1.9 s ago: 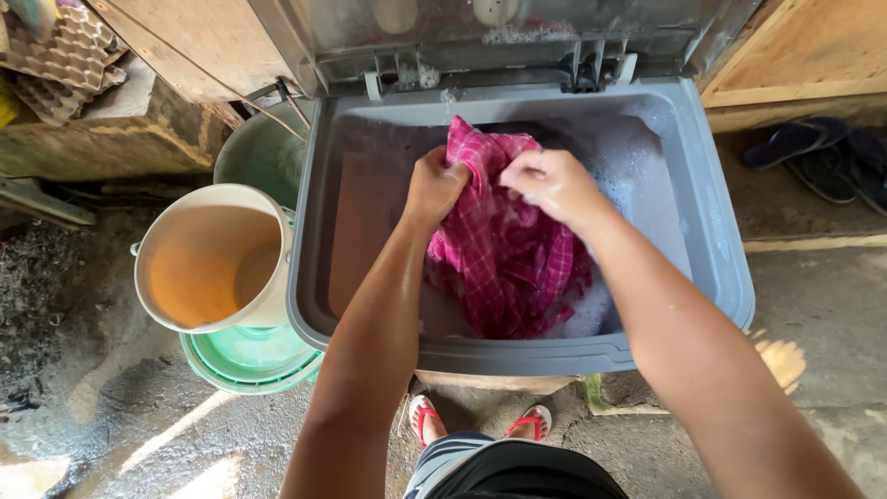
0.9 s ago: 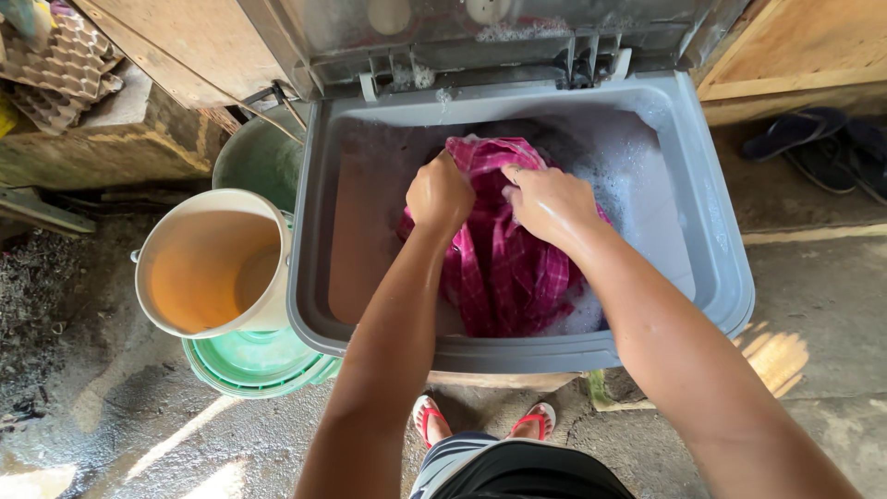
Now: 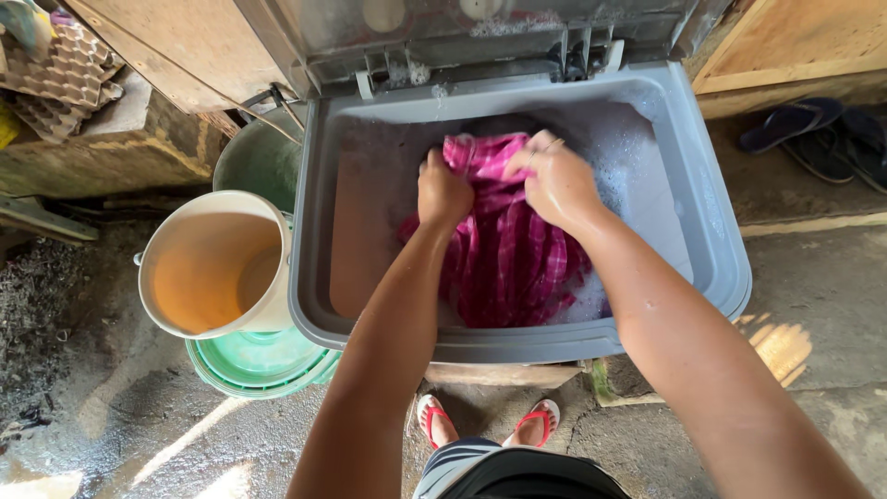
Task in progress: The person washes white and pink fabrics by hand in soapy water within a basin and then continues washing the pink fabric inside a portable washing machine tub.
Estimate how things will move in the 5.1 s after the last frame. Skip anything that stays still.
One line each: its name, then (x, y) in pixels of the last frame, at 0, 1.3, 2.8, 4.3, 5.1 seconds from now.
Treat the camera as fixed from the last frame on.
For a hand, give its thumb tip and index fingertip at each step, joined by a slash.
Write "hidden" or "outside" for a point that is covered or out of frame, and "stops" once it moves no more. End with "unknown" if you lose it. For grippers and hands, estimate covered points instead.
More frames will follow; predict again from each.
pink plaid fabric: (504, 233) (506, 217) (511, 227) (529, 282) (531, 237)
left hand: (459, 166)/(445, 158) (467, 136)/(488, 131) (506, 153)/(494, 189) (502, 230)/(500, 219) (499, 140)/(521, 147)
right hand: (534, 180)/(510, 178) (533, 144)/(528, 149) (556, 134)/(554, 137) (525, 243)/(538, 230) (525, 113)/(528, 136)

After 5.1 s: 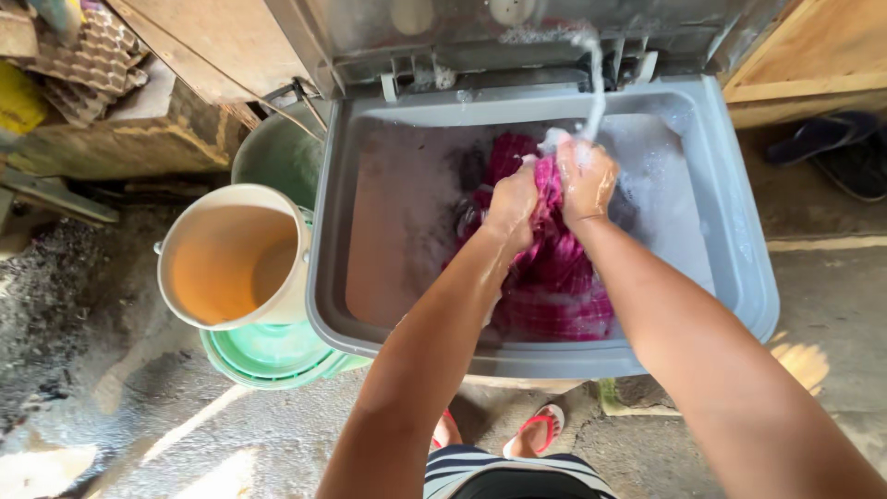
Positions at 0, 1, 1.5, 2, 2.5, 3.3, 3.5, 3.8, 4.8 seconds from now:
pink plaid fabric: (549, 256) (536, 255) (531, 217) (532, 241) (533, 256) (548, 224) (547, 239) (505, 207) (526, 231)
left hand: (521, 155)/(543, 162) (496, 155)/(494, 158) (487, 144)/(519, 118) (493, 142)/(521, 151) (508, 164)/(524, 163) (553, 202)/(550, 205) (551, 185)/(551, 182) (426, 122)/(439, 109) (488, 160)/(530, 164)
right hand: (550, 131)/(551, 154) (519, 197)/(520, 184) (536, 177)/(525, 179) (515, 177)/(517, 157) (516, 172)/(529, 170) (563, 128)/(577, 103) (551, 169)/(546, 108) (556, 208)/(560, 198) (534, 164)/(552, 151)

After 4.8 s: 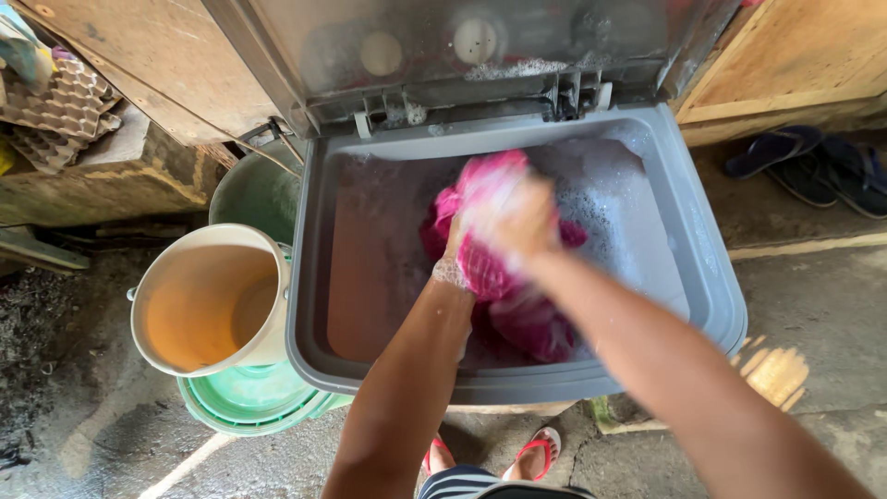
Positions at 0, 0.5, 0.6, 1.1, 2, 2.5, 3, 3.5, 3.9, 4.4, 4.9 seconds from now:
pink plaid fabric: (502, 252) (505, 236) (504, 218) (505, 206) (515, 257) (503, 229) (498, 203) (495, 254) (495, 251) (486, 272) (499, 245)
left hand: (461, 186)/(501, 188) (406, 175)/(461, 161) (423, 176)/(460, 184) (394, 145)/(419, 153) (486, 193)/(503, 194) (450, 160)/(457, 159) (344, 166)/(361, 162) (450, 197)/(461, 198) (420, 185)/(441, 189) (379, 200)/(391, 198) (461, 217)/(466, 208)
right hand: (505, 188)/(521, 175) (564, 164)/(579, 153) (563, 155)/(584, 126) (604, 131)/(590, 124) (512, 179)/(526, 149) (546, 172)/(561, 139) (597, 130)/(582, 120) (467, 184)/(465, 170) (497, 171)/(497, 167) (487, 264)/(476, 243) (428, 284)/(420, 276)

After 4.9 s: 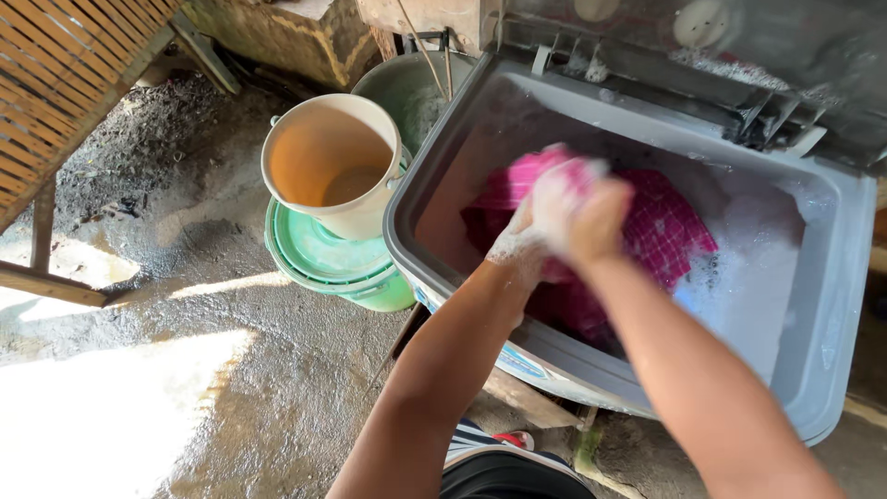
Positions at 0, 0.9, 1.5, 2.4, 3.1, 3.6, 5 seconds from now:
pink plaid fabric: (603, 229) (601, 245) (597, 195) (588, 182) (583, 230) (589, 249) (595, 211)
left hand: (577, 190)/(585, 185) (606, 126)/(611, 127) (536, 148)/(540, 151) (540, 90)/(546, 80) (525, 179)/(520, 192) (547, 211)/(544, 202) (495, 159)/(509, 175)
right hand: (527, 222)/(524, 211) (595, 193)/(604, 144) (654, 145)/(633, 135) (607, 202)/(634, 167) (613, 180)/(604, 176) (567, 204)/(561, 186) (646, 156)/(661, 163)

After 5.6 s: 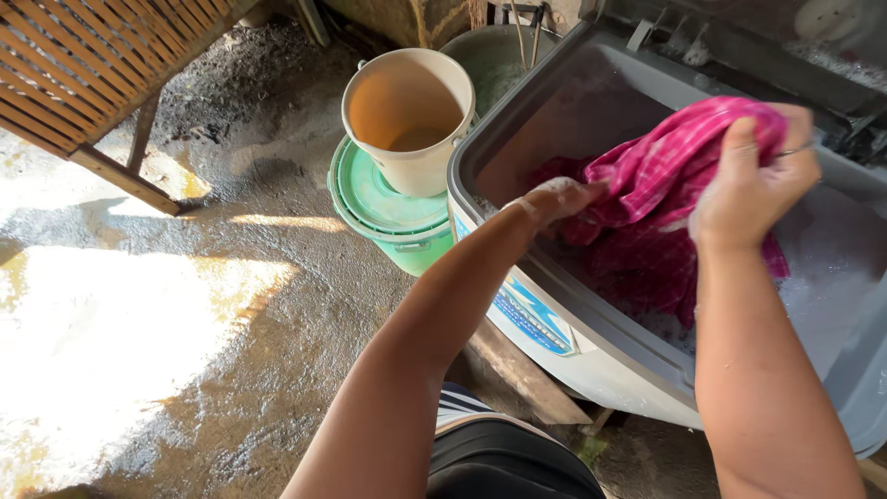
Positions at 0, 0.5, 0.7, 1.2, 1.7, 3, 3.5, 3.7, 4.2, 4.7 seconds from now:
pink plaid fabric: (660, 201) (645, 207) (644, 217) (617, 182) (654, 179) (653, 205) (626, 214) (653, 128) (630, 220) (641, 215)
left hand: (604, 179)/(581, 197) (586, 139)/(579, 126) (605, 185)/(583, 125) (587, 38)/(591, 35) (589, 111)/(623, 128) (582, 118)/(610, 124) (630, 114)/(615, 133) outside (635, 137)/(625, 150) (688, 194)/(676, 97)
right hand: (743, 117)/(740, 136) (740, 126)/(698, 132) (740, 139)/(685, 144) (601, 220)/(604, 183) (681, 149)/(693, 135) (783, 132)/(787, 156) (641, 180)/(679, 108) (609, 232)/(617, 199) (589, 189)/(603, 175) (710, 145)/(716, 156)

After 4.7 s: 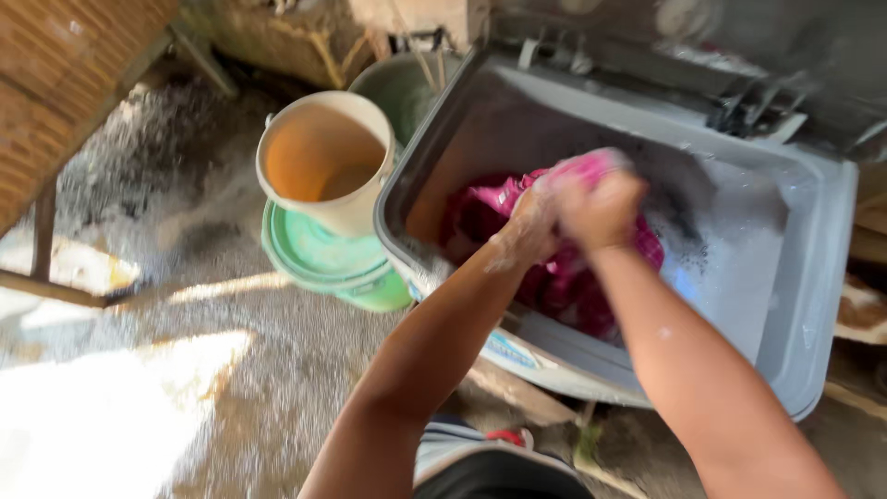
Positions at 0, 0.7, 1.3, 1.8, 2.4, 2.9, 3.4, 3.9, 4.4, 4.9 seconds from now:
pink plaid fabric: (568, 236) (555, 238) (560, 223) (577, 187) (595, 203) (576, 211) (590, 204) (597, 183) (601, 194) (604, 215)
left hand: (602, 216)/(570, 127) (556, 202)/(543, 179) (575, 175)/(563, 168) (601, 64)/(609, 77) (586, 146)/(626, 158) (610, 170)/(629, 190) (583, 123)/(607, 139) (550, 100)/(569, 129) (602, 146)/(622, 165) (608, 176)/(617, 187)
right hand: (614, 157)/(622, 165) (625, 211)/(616, 211) (641, 222)/(636, 226) (579, 232)/(578, 216) (569, 181)/(573, 158) (591, 175)/(598, 179) (645, 170)/(666, 166) (594, 212)/(608, 180) (614, 153)/(617, 136) (576, 173)/(578, 189)

